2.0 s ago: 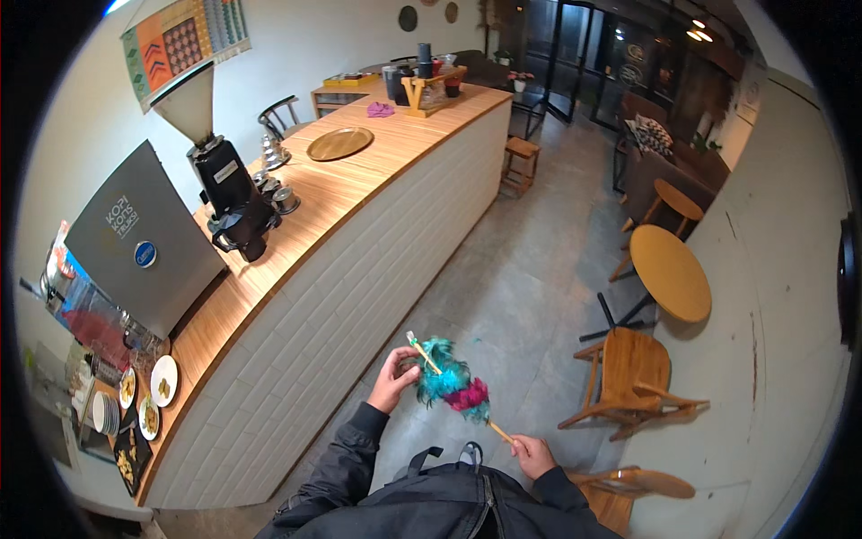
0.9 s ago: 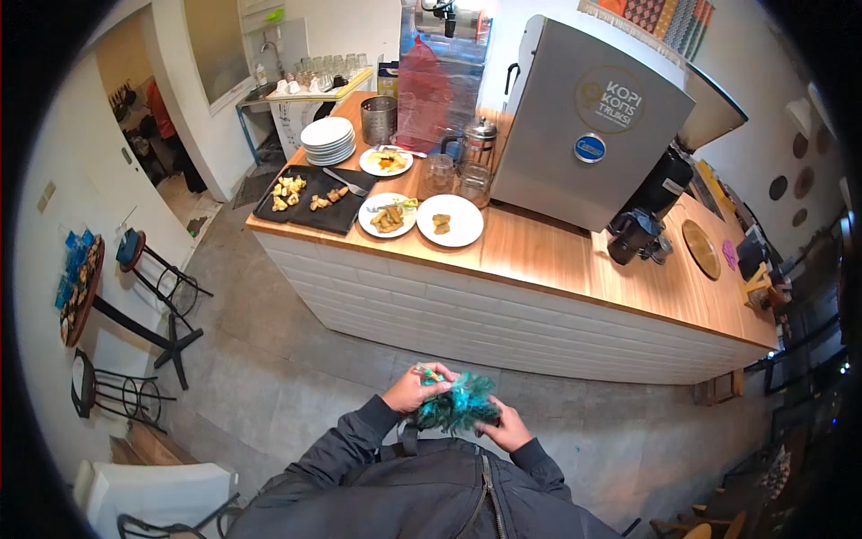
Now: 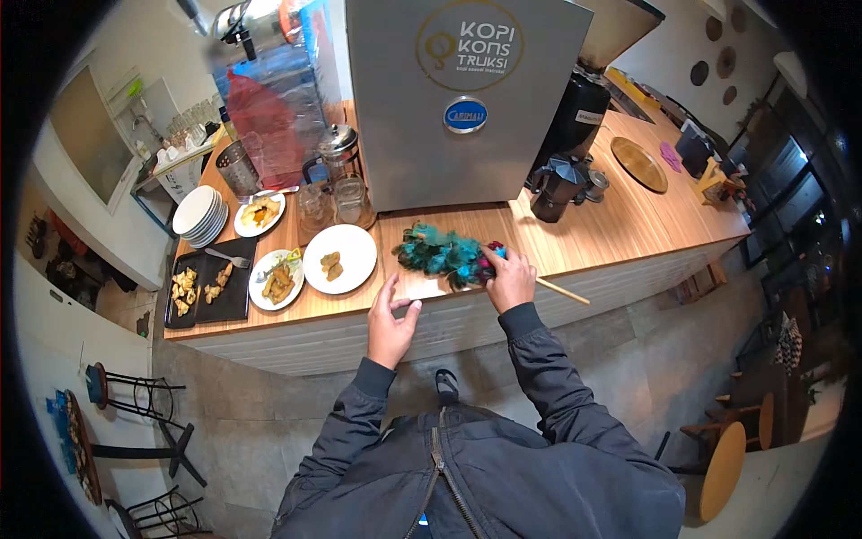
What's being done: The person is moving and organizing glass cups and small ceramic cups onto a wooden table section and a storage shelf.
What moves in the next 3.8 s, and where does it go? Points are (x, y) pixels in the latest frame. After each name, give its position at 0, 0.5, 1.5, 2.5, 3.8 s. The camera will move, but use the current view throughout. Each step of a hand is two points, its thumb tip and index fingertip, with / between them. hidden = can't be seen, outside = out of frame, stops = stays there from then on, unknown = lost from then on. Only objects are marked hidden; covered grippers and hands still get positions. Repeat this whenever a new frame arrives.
teal and pink feather duster: (458, 259) (426, 228) (429, 221) (429, 221) hidden
left hand: (418, 303)/(397, 276) (410, 355)/(406, 341) (334, 522)/(330, 521) (186, 423)/(188, 432) (184, 172)/(185, 172)
right hand: (495, 274)/(485, 249) (461, 240)/(454, 209) (474, 241)/(485, 225) (338, 403)/(343, 408) (228, 174)/(233, 170)

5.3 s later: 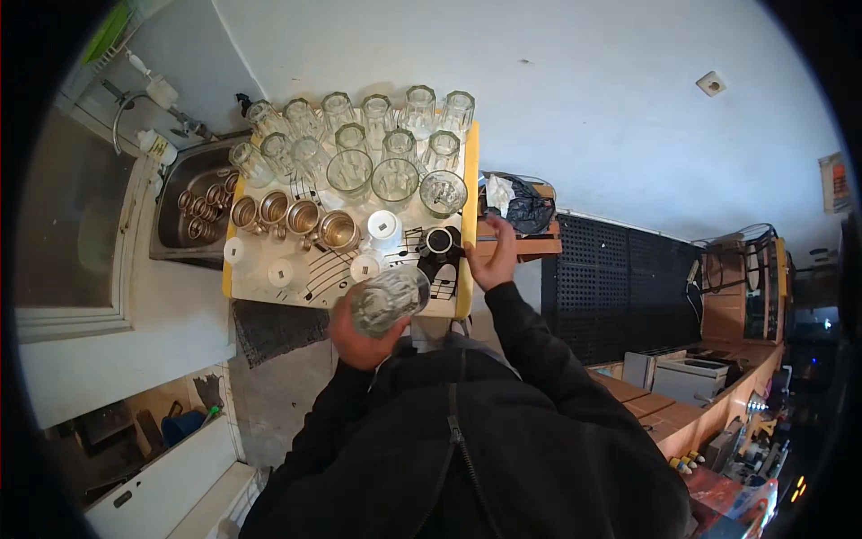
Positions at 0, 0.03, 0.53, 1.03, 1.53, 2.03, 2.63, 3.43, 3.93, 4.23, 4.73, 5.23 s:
clear faceted drinking glass: (389, 299) (385, 298) (320, 287) (477, 243) (661, 253) (732, 263) (764, 280) (790, 285) (788, 301) stops
clear faceted drinking glass: (442, 194) (442, 194) (454, 193) (624, 242) (696, 308) (737, 300) (761, 318) (789, 330) (790, 324) (790, 323) (792, 319) (794, 313)
left hand: (405, 313)/(372, 282) (400, 314)/(366, 282) (319, 313)/(312, 262) (476, 257)/(475, 208) (668, 254)/(662, 231) (733, 270)/(736, 259) (765, 285)/(768, 279) (792, 290)/(793, 283) (789, 307)/(791, 300) (784, 312)/(786, 302) (786, 308)/(788, 298) (787, 303)/(791, 299)
right hand: (455, 250)/(487, 213) (454, 245)/(488, 205) (436, 211)/(470, 173) (628, 259)/(643, 233) (702, 309)/(698, 298) (741, 307)/(735, 300) (762, 329)/(757, 315) (786, 334)/(784, 334) (785, 325)/(786, 330) (785, 323)/(787, 327) (786, 320)/(791, 322) (788, 311)/(793, 315)

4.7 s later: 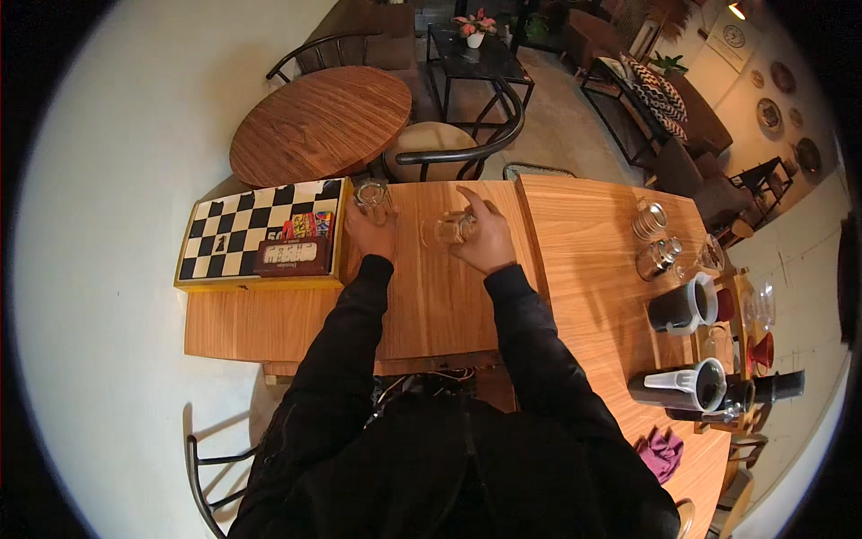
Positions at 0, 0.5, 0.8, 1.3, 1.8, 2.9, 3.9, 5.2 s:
clear faceted drinking glass: (373, 203) (371, 179) (373, 173) (369, 175) (370, 177) (378, 191) (368, 176) (364, 178)
clear faceted drinking glass: (451, 229) (417, 173) (407, 167) (407, 173) (408, 177) (409, 188) (400, 171) (400, 175)
left hand: (398, 209)/(356, 193) (381, 185)/(363, 157) (387, 184)/(365, 153) (381, 178)/(364, 153) (379, 181)/(363, 154) (407, 171)/(402, 137) (371, 180)/(373, 153) (369, 183)/(366, 146)
right hand: (451, 246)/(461, 191) (411, 194)/(428, 147) (401, 187)/(419, 147) (399, 195)/(421, 153) (401, 201)/(422, 164) (512, 383)/(523, 369) (403, 196)/(420, 168) (414, 203)/(449, 169)

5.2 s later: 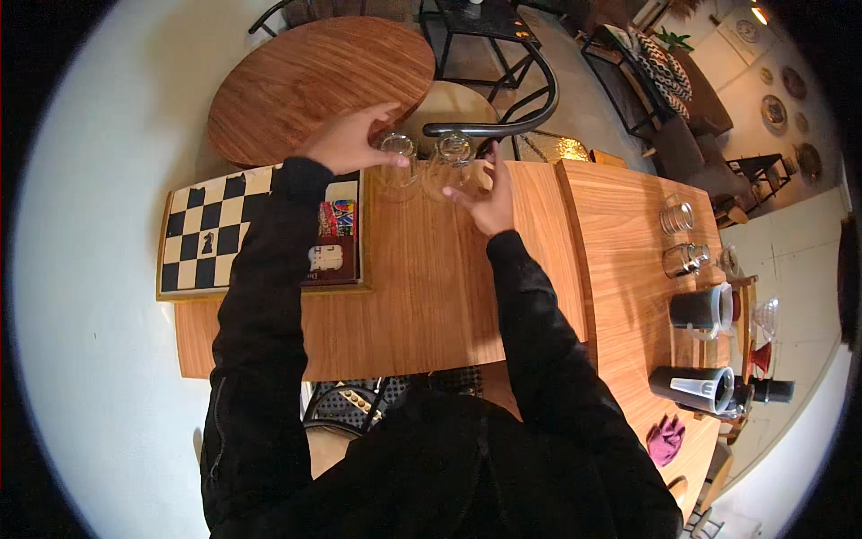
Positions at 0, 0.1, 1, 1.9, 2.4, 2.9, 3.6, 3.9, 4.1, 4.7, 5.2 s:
left hand: (408, 168)/(397, 116) (410, 167)/(396, 111) outside outside outside outside outside outside outside outside outside
right hand: (451, 187)/(491, 148) (477, 212)/(522, 178) outside outside outside outside outside outside outside outside outside

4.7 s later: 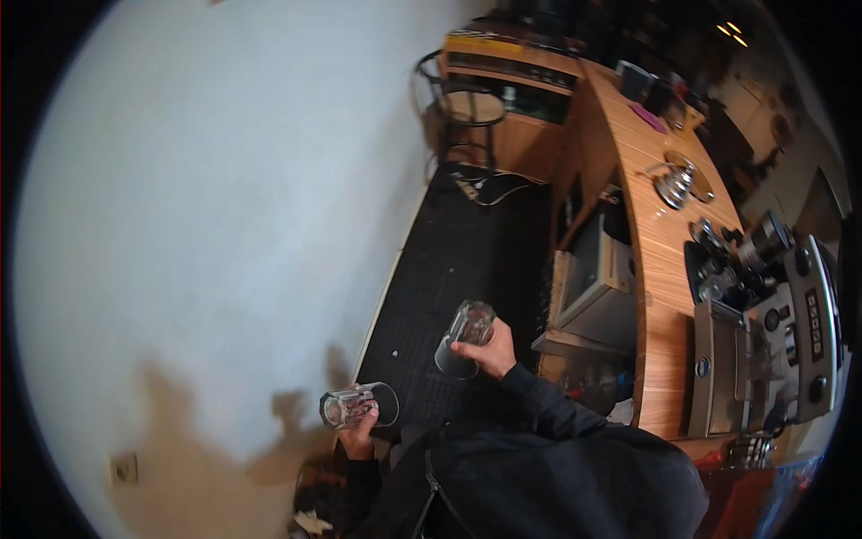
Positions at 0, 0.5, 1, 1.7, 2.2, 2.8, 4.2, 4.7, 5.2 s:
clear faceted drinking glass: (357, 406) (440, 213) (498, 87) (524, 44) (548, 46) (561, 47) (562, 49) (564, 41) (564, 41)
clear faceted drinking glass: (466, 338) (531, 214) (569, 158) (565, 66) (570, 48) (574, 48) stops
left hand: (370, 411)/(351, 387) (449, 230)/(441, 212) (500, 101)/(498, 94) (528, 52)/(525, 50) (554, 55)/(550, 52) (569, 54)/(559, 51) (565, 58)/(559, 53) (548, 42)/(545, 33) (547, 45)/(547, 40)
right hand: (452, 346)/(462, 318) (524, 226)/(534, 218) (576, 166)/(571, 169) (569, 75)/(567, 77) (564, 58)/(574, 57) (569, 58)/(578, 56) (571, 59)/(579, 55) (578, 55)/(589, 57) (578, 54)/(587, 55)

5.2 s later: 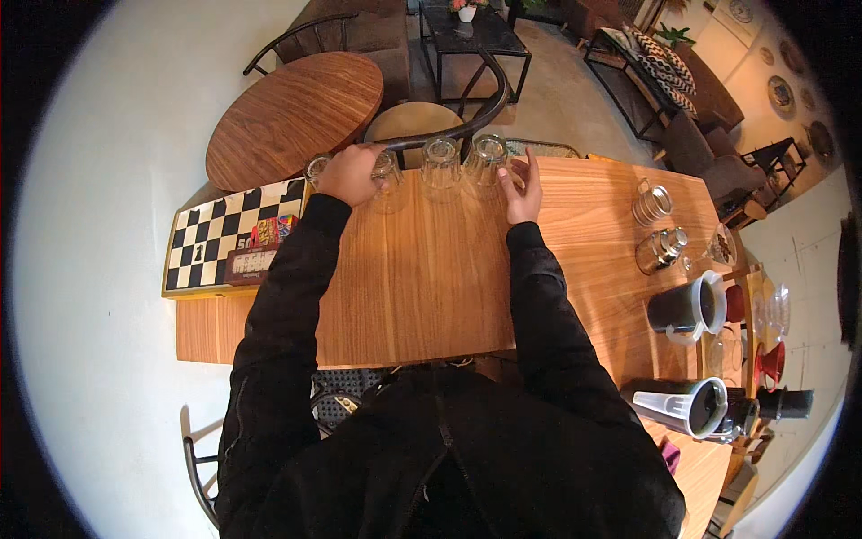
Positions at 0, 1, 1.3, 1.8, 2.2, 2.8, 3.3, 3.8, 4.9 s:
clear faceted drinking glass: (319, 174) (343, 179) (349, 178) (343, 173) (351, 176) (348, 172) (345, 169) (345, 175) (342, 191)
left hand: (383, 181)/(380, 146) (345, 192)/(342, 146) (349, 193)/(345, 145) (361, 188)/(335, 139) (382, 184)/(355, 143) (393, 177)/(384, 141) (390, 174)/(396, 152) (357, 184)/(345, 158) (431, 342)/(429, 337)
right hand: (500, 168)/(529, 148) (376, 176)/(362, 145) (397, 180)/(370, 150) (409, 153)/(413, 115) (516, 187)/(526, 174) (457, 177)/(452, 142) (456, 175)/(449, 144) (511, 204)/(529, 173) (484, 301)/(488, 291)

